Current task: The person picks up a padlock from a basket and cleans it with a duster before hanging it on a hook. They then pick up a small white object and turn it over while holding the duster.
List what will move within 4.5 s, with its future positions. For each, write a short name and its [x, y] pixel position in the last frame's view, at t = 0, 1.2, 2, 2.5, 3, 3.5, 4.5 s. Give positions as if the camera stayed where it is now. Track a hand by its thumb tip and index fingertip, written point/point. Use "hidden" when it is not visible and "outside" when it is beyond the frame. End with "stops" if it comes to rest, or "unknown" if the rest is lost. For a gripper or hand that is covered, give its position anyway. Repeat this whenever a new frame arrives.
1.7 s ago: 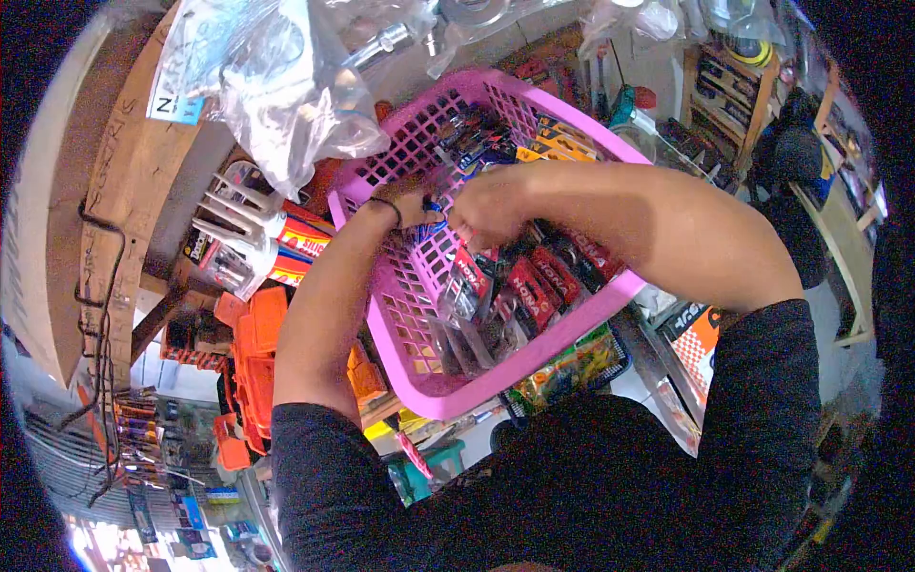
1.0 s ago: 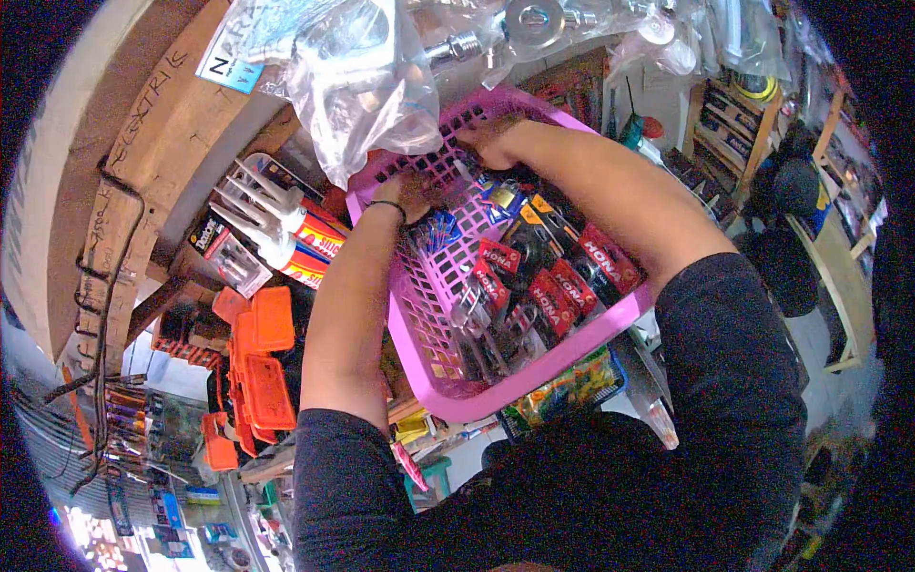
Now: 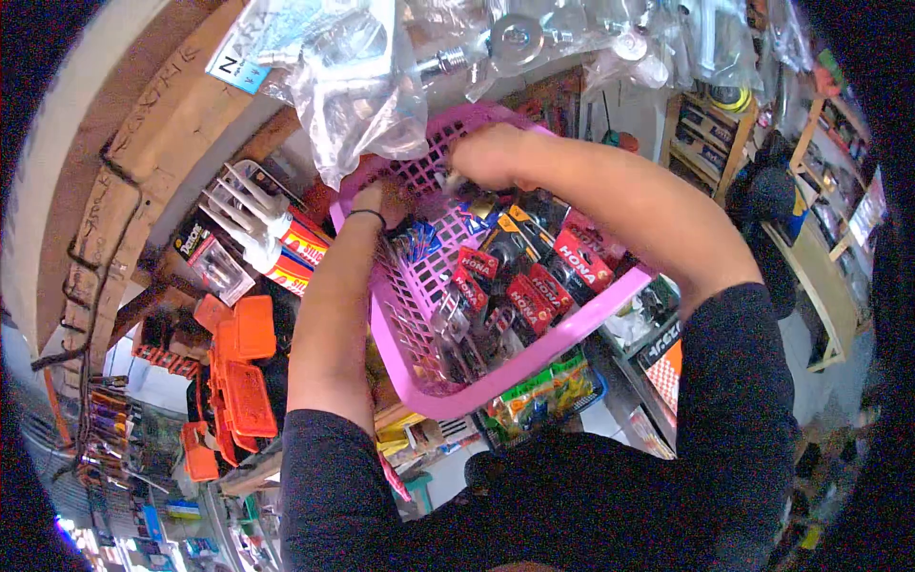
brass padlock in dark card packaging: hidden [472, 561] outside outside outside [387, 571] [366, 557]
dark feather duster with pink handle: [392, 476] [392, 476] [392, 476] [369, 455] [386, 514] [405, 557] [412, 561]
left hand: [407, 196]/[400, 195] [440, 538]/[451, 531] outside/[422, 566] outside outside/[398, 571] [359, 567]/[360, 547] [350, 562]/[358, 547]
right hand: [493, 181]/[475, 175] [481, 552]/[472, 561] [426, 525]/[424, 513] [384, 454]/[379, 461] [416, 531]/[413, 515] outside [466, 570]/[477, 568]

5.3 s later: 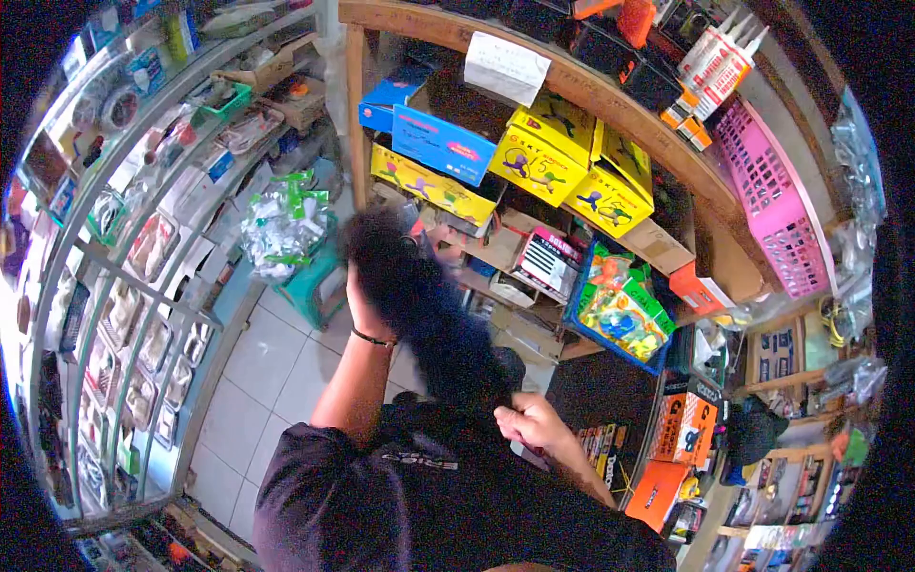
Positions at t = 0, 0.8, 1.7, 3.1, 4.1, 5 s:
dark feather duster with pink handle: [436, 322] [430, 286] [431, 288] [410, 328] [487, 255] [454, 289]
left hand: [359, 236]/[414, 216] [354, 219]/[410, 199] [376, 199]/[436, 192] [350, 242]/[412, 230] [432, 174]/[470, 165] [401, 205]/[450, 192]
right hand: [497, 411]/[509, 424] [487, 388]/[494, 401] [501, 368]/[513, 384] [479, 408]/[491, 426] [519, 355]/[524, 373] [502, 386]/[506, 398]

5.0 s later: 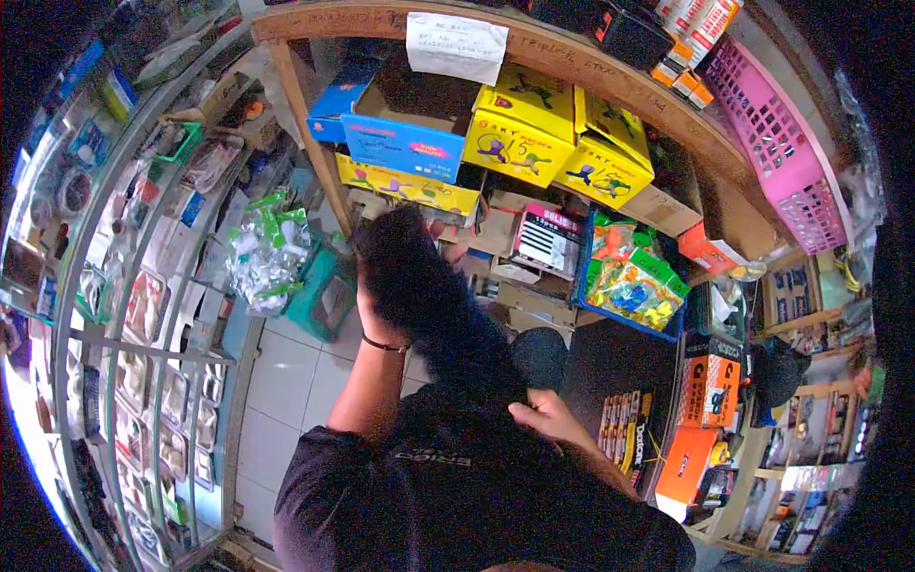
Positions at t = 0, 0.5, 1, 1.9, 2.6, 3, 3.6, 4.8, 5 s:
brass padlock in dark card packaging: hidden [399, 265] [377, 284] [453, 219] [409, 256] [433, 265] [421, 278] [441, 282] [443, 283]
dark feather duster with pink handle: [445, 317] [428, 335] [459, 309] [476, 303] [486, 294] [449, 334] [440, 355] [470, 333] [494, 316]
left hand: [363, 246]/[416, 216] [360, 261]/[403, 234] [354, 278]/[390, 240] [395, 212]/[452, 184] [372, 238]/[427, 209] [373, 268]/[431, 236] [368, 268]/[426, 246] [386, 265]/[447, 237] [404, 266]/[456, 238]
right hand: [514, 403]/[520, 412] [497, 423]/[511, 432] [499, 422]/[512, 435] [536, 395]/[550, 411] [528, 400]/[539, 414] [512, 423]/[521, 432] [511, 434]/[522, 441] [522, 426]/[534, 437] [528, 417]/[539, 431]

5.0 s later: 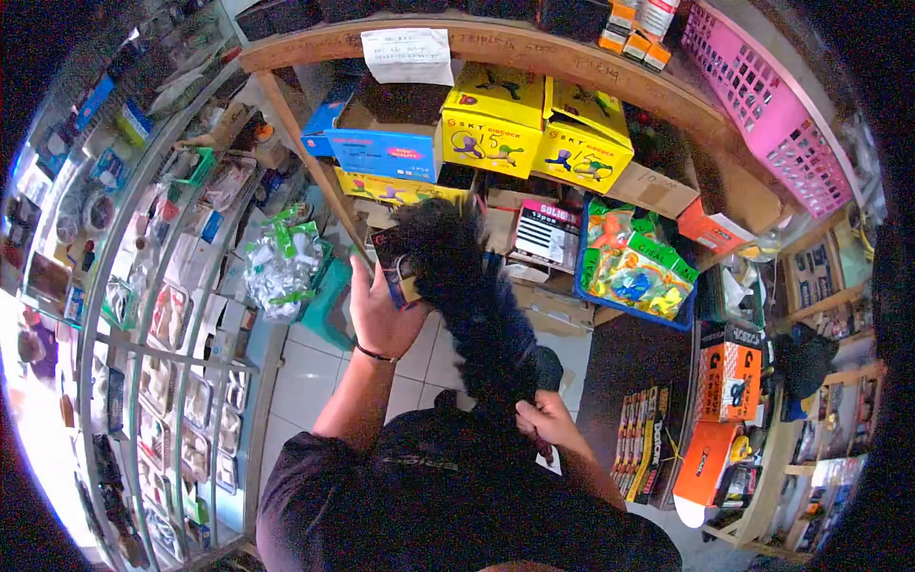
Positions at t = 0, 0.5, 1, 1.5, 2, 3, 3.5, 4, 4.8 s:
brass padlock in dark card packaging: [402, 267] [389, 268] [376, 269] [363, 270] hidden hidden [425, 259] [477, 263] [565, 272]
dark feather duster with pink handle: [476, 306] [448, 333] [442, 320] [462, 292] [449, 310] [462, 317] [502, 304] [500, 332] [531, 362]
left hand: [362, 253]/[413, 226] [367, 255]/[422, 226] [347, 260]/[387, 228] [339, 265]/[374, 231] [328, 262]/[374, 230] [355, 260]/[404, 234] [383, 241]/[435, 218] [434, 227]/[490, 216] [523, 262]/[575, 252]
right hand: [513, 407]/[527, 422] [512, 412]/[524, 422] [510, 404]/[520, 421] [502, 403]/[512, 418] [497, 413]/[508, 423] [506, 418]/[520, 433] [519, 420]/[529, 436] [532, 429]/[542, 449] [588, 441]/[589, 456]

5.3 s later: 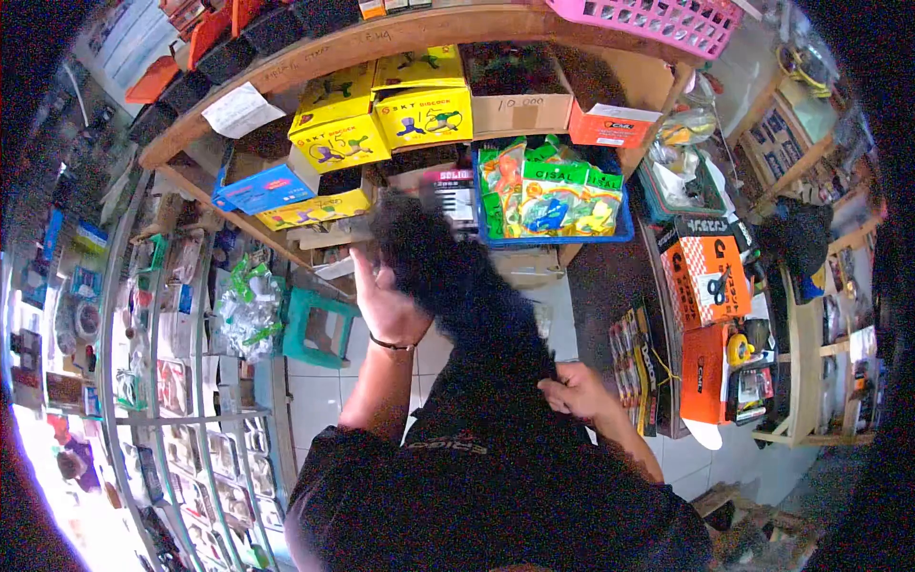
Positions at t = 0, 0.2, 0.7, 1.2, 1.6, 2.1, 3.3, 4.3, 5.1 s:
brass padlock in dark card packaging: [405, 248] [413, 255] [397, 251] [381, 248] [315, 279] hidden hidden [450, 255] [415, 257]
dark feather duster with pink handle: [472, 297] [492, 278] [463, 305] [435, 311] [417, 271] [439, 308] [503, 301] [523, 280] [466, 304]
left hand: [351, 249]/[401, 210] [369, 242]/[415, 202] [351, 261]/[394, 226] [320, 271]/[367, 229] [275, 282]/[308, 233] [320, 276]/[369, 230] [410, 240]/[475, 214] [394, 240]/[463, 207] [354, 258]/[405, 224]
right hand: [541, 382]/[552, 395] [549, 381]/[559, 393] [537, 391]/[547, 400] [523, 386]/[534, 395] [496, 365]/[514, 377] [522, 386]/[536, 397] [553, 404]/[560, 417] [556, 395]/[567, 409] [537, 387]/[552, 398]

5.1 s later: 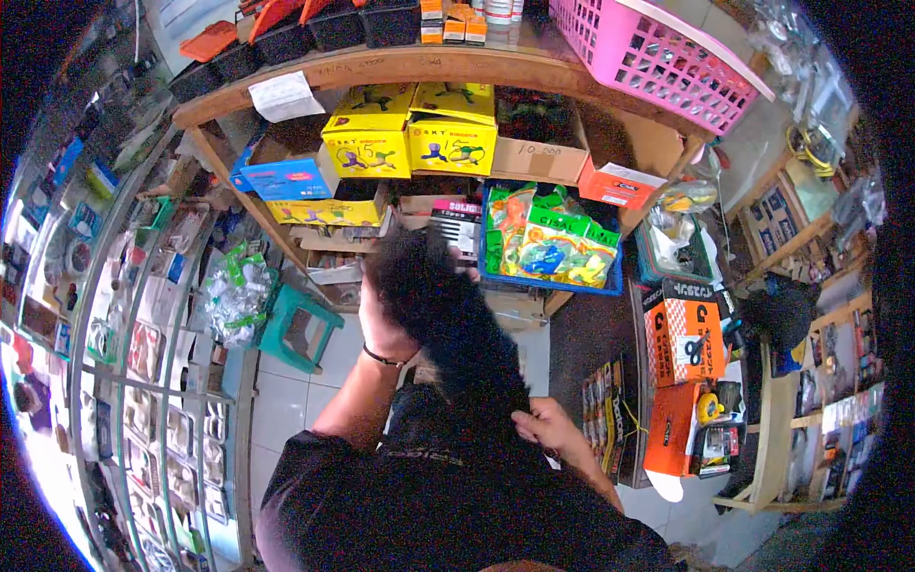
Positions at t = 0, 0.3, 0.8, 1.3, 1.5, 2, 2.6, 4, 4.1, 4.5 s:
brass padlock in dark card packaging: [425, 268] [414, 266] [393, 263] [384, 269] [392, 233] [272, 211] [206, 221] [236, 193] [235, 205] [257, 179]
dark feather duster with pink handle: [457, 326] [469, 312] [467, 302] [442, 305] [406, 332] [309, 291] [277, 274] [291, 275] [323, 234] [325, 267]
left hand: [368, 258]/[421, 237] [371, 254]/[429, 232] [345, 252]/[400, 224] [357, 245]/[401, 219] [339, 230]/[398, 210] [247, 210]/[286, 191] [195, 230]/[213, 204] [219, 196]/[244, 179] [218, 206]/[243, 185] [229, 186]/[265, 158]
right hand: [512, 414]/[525, 427] [515, 415]/[524, 428] [509, 403]/[518, 416] [490, 406]/[489, 411] [481, 402]/[488, 412] [375, 355]/[387, 368] [302, 318]/[317, 331] [306, 322]/[318, 335] [309, 316]/[320, 329] [383, 312]/[400, 321]

